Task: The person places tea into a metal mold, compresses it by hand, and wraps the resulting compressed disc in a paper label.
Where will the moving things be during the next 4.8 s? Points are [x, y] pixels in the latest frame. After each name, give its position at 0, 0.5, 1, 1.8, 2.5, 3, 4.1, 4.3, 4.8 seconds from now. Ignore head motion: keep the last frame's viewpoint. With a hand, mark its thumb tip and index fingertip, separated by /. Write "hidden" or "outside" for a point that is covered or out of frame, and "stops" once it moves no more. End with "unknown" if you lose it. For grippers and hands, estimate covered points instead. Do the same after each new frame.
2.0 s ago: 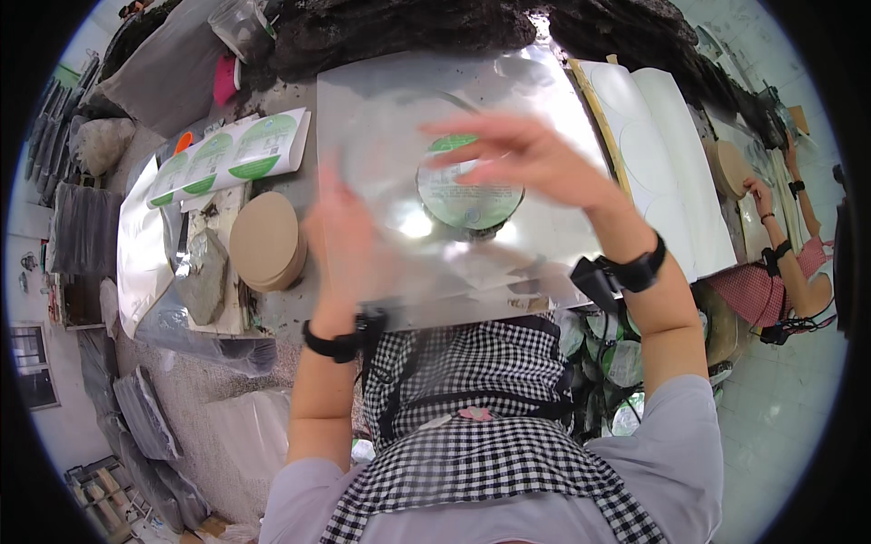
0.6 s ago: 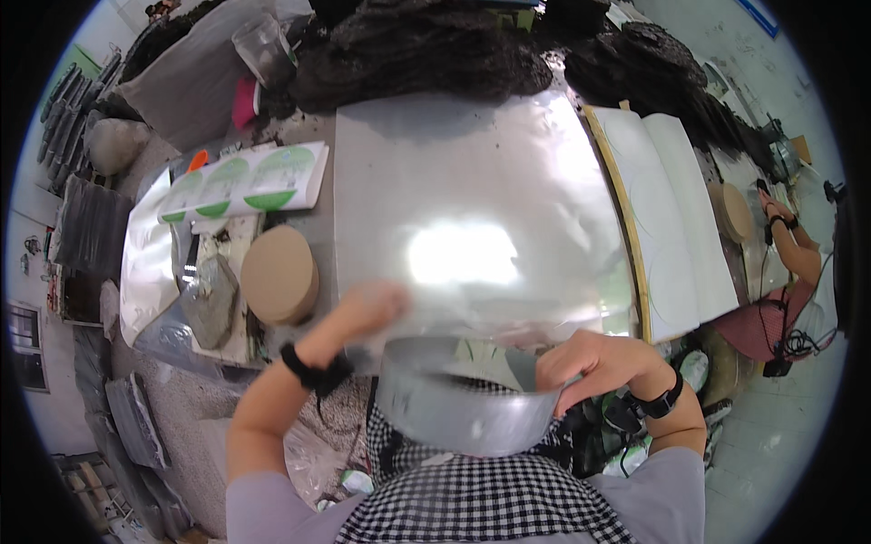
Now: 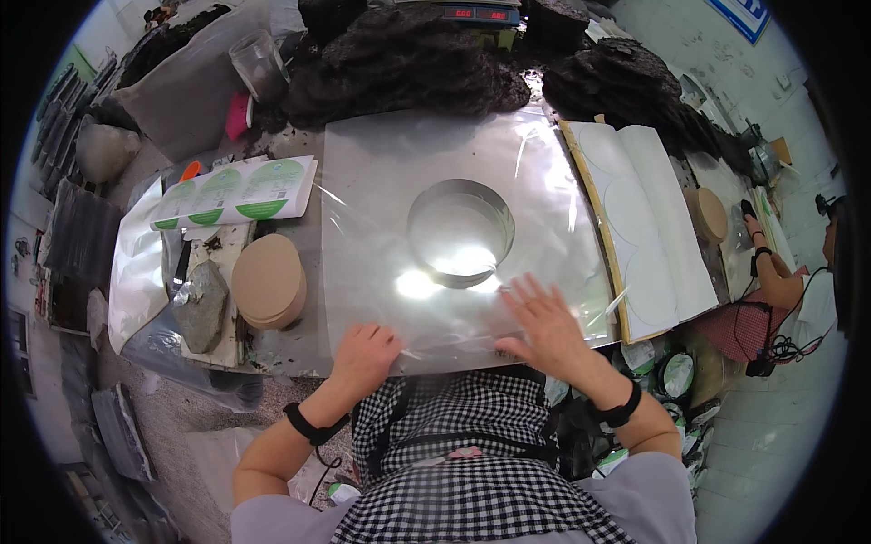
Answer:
dark tea disc: hidden [414, 13] [397, 1] [462, 227] [458, 230] [464, 236] stops
clear plastic wrapping sheet: [460, 238] [453, 243] [453, 243] [453, 243] [453, 243] [456, 242] [463, 215] [439, 228] [460, 230]
left hand: [390, 354]/[395, 345] [294, 303]/[276, 270] [290, 287]/[287, 277] [440, 255]/[436, 202] [420, 248]/[402, 185] [384, 304]/[368, 273] [460, 225]/[451, 198] [456, 242]/[447, 215] [458, 233]/[454, 223]
right hand: [505, 360]/[504, 312] [467, 25]/[450, 1] [453, 9]/outside [508, 267]/[494, 240] [479, 268]/[477, 211] [460, 340]/[458, 310] [492, 187]/[482, 164] [462, 216]/[451, 201] [476, 234]/[466, 216]

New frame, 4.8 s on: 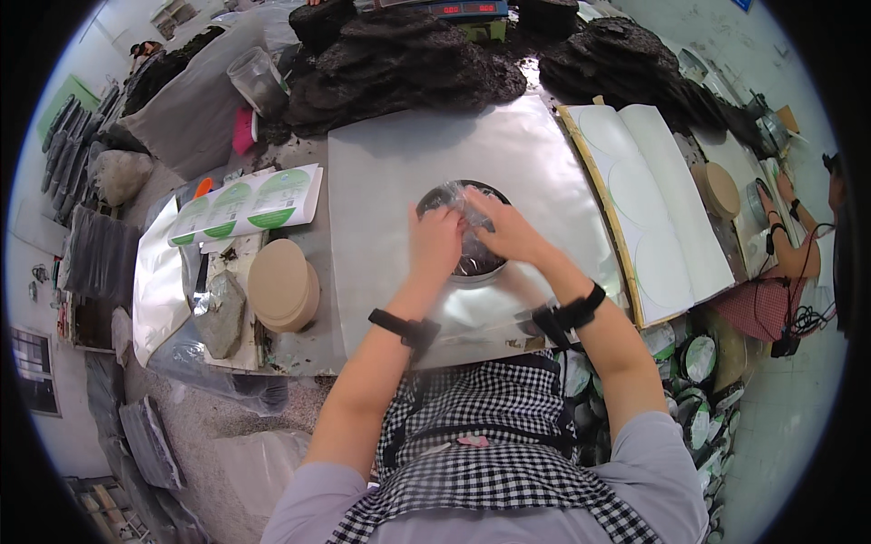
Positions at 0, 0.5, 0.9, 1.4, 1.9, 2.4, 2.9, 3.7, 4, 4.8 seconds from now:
metal ring mold: [464, 231] [464, 231] [464, 231] [464, 231] [464, 231] [464, 231] [464, 231] [464, 231] [468, 234] [363, 182]
clear plastic wrapping sheet: [464, 226] [467, 235] [462, 244] [459, 235] [465, 226] [471, 238] [468, 238] [460, 246] hidden hidden
round green and white label: hidden hidden hidden [653, 278] [646, 264] [498, 196] [472, 216] [460, 223] [465, 232] [467, 230]
white label backing sheets: [649, 207] [649, 207] [655, 207] [687, 193] [671, 200] stops
left hand: [460, 229]/[456, 219] [461, 241]/[468, 216] [456, 246]/[463, 229] [449, 241]/[455, 222] [449, 236]/[453, 216] [459, 242]/[460, 226] [460, 240]/[460, 230] [431, 237]/[413, 204] [427, 241]/[412, 214] [368, 230]/[376, 242]
right hand: [477, 228]/[465, 211] [490, 244]/[476, 228] [665, 292]/[674, 266] [692, 267]/[692, 272] [681, 258]/[681, 262] [498, 183]/[521, 178] [468, 212]/[463, 194] [451, 238]/[442, 202] [443, 267]/[433, 226] [450, 183]/[454, 158]

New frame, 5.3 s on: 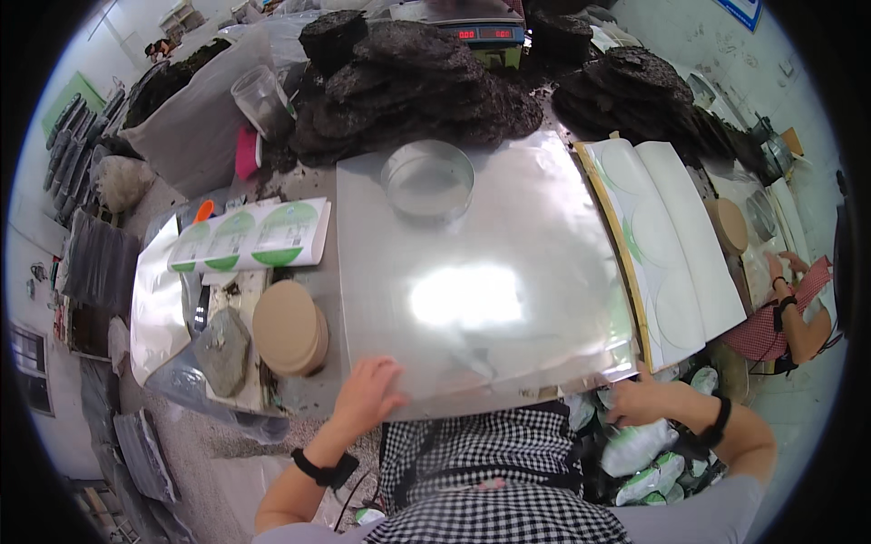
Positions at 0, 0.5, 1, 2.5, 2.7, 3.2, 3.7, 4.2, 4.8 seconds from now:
metal ring mold: [429, 182] [432, 193] [522, 376] [478, 277] [478, 277] [478, 277] [478, 277] [478, 277] [488, 274]
dark tea disc: [411, 44] [411, 44] [411, 44] [383, 51] outside [531, 165] [478, 278] [477, 276] [484, 278]
brown cardboard circle: [286, 325] [286, 325] [286, 325] [284, 330] [280, 321] [477, 271] hidden hidden hidden
left hand: [408, 390]/[402, 378] [413, 390]/[412, 377] [409, 355]/[406, 354] [312, 360]/[300, 341] [296, 349]/[294, 336] [465, 316]/[475, 296] [460, 306]/[448, 245] [462, 311]/[454, 263] [326, 364]/[311, 321]
right hand: [604, 417]/[595, 405] [440, 243]/[444, 232] [569, 423]/[582, 406] [414, 55]/[407, 35] [470, 6]/outside [572, 199]/[564, 178] [514, 310]/[493, 265] [507, 295]/[497, 257] [507, 288]/[504, 258]

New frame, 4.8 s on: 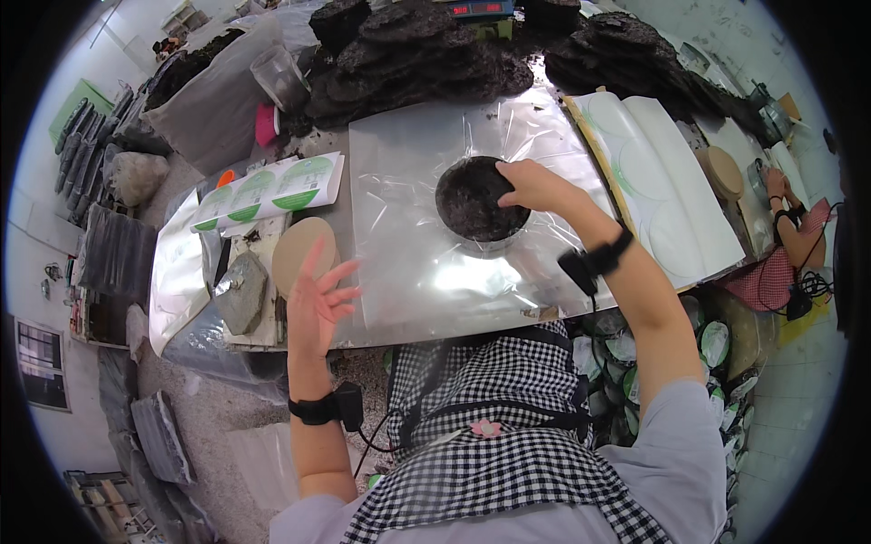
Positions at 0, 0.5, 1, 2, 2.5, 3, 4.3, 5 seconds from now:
clear plastic wrapping sheet: [472, 218] [483, 195] [476, 203] [478, 215] [468, 227] [457, 237] [481, 218] [486, 233]
round green and white label: hidden hidden hidden hidden hidden [633, 178] [558, 160] [477, 205]
white label backing sheets: [660, 184] [660, 184] [660, 184] [660, 184] [662, 173] [682, 162] [677, 172] [677, 172]
left hand: [335, 280]/[323, 250] [465, 216]/[466, 191] [474, 213]/[463, 189] [464, 221]/[467, 199] [466, 231]/[471, 204] [462, 234]/[467, 206] [469, 226]/[470, 202] [465, 223]/[465, 195]
right hand: [501, 213]/[498, 189] [519, 247]/[542, 205] [528, 202]/[518, 181] [486, 233]/[476, 212] [642, 218]/[649, 184] [678, 193]/[680, 180] [572, 157]/[581, 159] [464, 203]/[457, 184]

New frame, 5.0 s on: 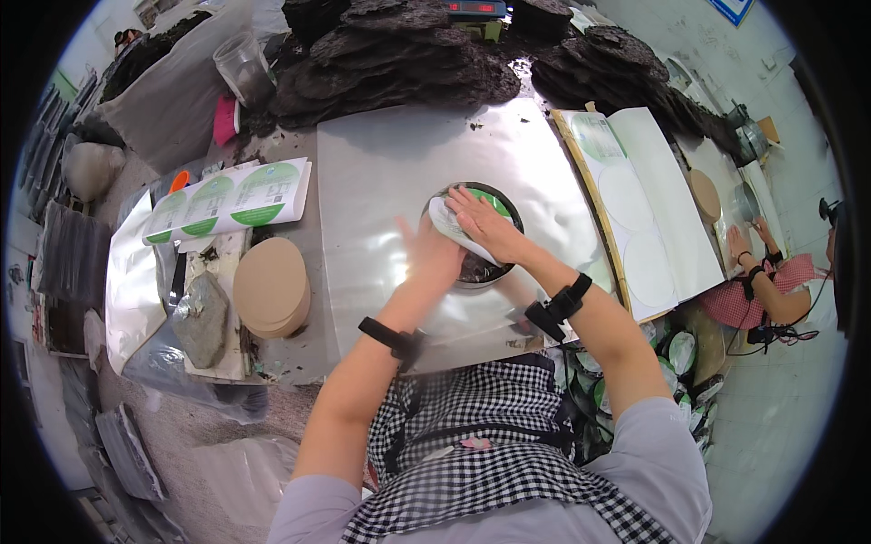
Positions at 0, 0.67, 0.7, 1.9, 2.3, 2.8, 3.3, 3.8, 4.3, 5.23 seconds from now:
metal ring mold: [471, 235] [479, 245] [482, 245] [387, 185] [387, 192] [536, 220] [461, 228] [470, 214] stops
dark tea disc: hidden hidden hidden [398, 13] [398, 13] [398, 13] [398, 13] [398, 13] [390, 15] [501, 156]
brown cardboard circle: [269, 283] [269, 283] [269, 283] [269, 283] [269, 283] [269, 283] [269, 283] [269, 283] [267, 287] [469, 205]
clear plastic wrapping sheet: hidden hidden hidden [478, 224] [455, 234] [451, 245] [465, 231] [459, 235] stops
round green and white label: [465, 224] [473, 244] [475, 244] hidden hidden hidden hidden hidden hidden hidden
left hand: [454, 245]/[456, 215] [438, 246]/[428, 221] [441, 245]/[433, 218] [370, 351]/[366, 326] [391, 349]/[384, 341] [389, 313]/[383, 312] [395, 317]/[402, 306] [390, 386]/[390, 357] [299, 314]/[279, 290] [465, 250]/[466, 229]
right hand: [457, 226]/[448, 202] [460, 285]/[445, 245] [461, 284]/[446, 244] [711, 25]/[713, 8] [412, 256]/[404, 226] [551, 281]/[555, 276] [465, 304]/[468, 276] [561, 329]/[555, 286] [443, 29]/[417, 5] [555, 208]/[543, 170]

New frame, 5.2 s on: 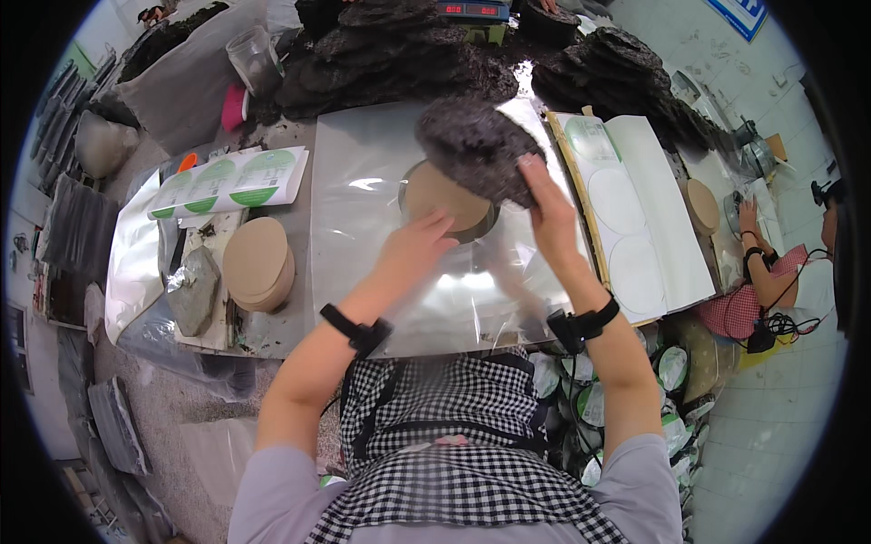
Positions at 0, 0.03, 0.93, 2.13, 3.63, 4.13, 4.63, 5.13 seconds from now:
dark tea disc: [480, 150] [473, 155] [446, 210] [459, 206] stops
clear plastic wrapping sheet: [442, 231] [442, 231] [442, 231] [452, 183] [458, 206] [451, 219] stops
left hand: [441, 239]/[444, 219] [440, 241]/[440, 220] [427, 239]/[425, 202] [452, 211]/[455, 185] [450, 206]/[455, 182] [446, 225]/[455, 206] [443, 228]/[454, 206] [444, 227]/[457, 196]
right hand: [535, 203]/[520, 163] [529, 208]/[513, 170] [473, 241]/[468, 201] [457, 222]/[463, 192] [468, 232]/[459, 216] [610, 134]/[604, 134] [616, 147]/[618, 158] [613, 148]/[613, 157]

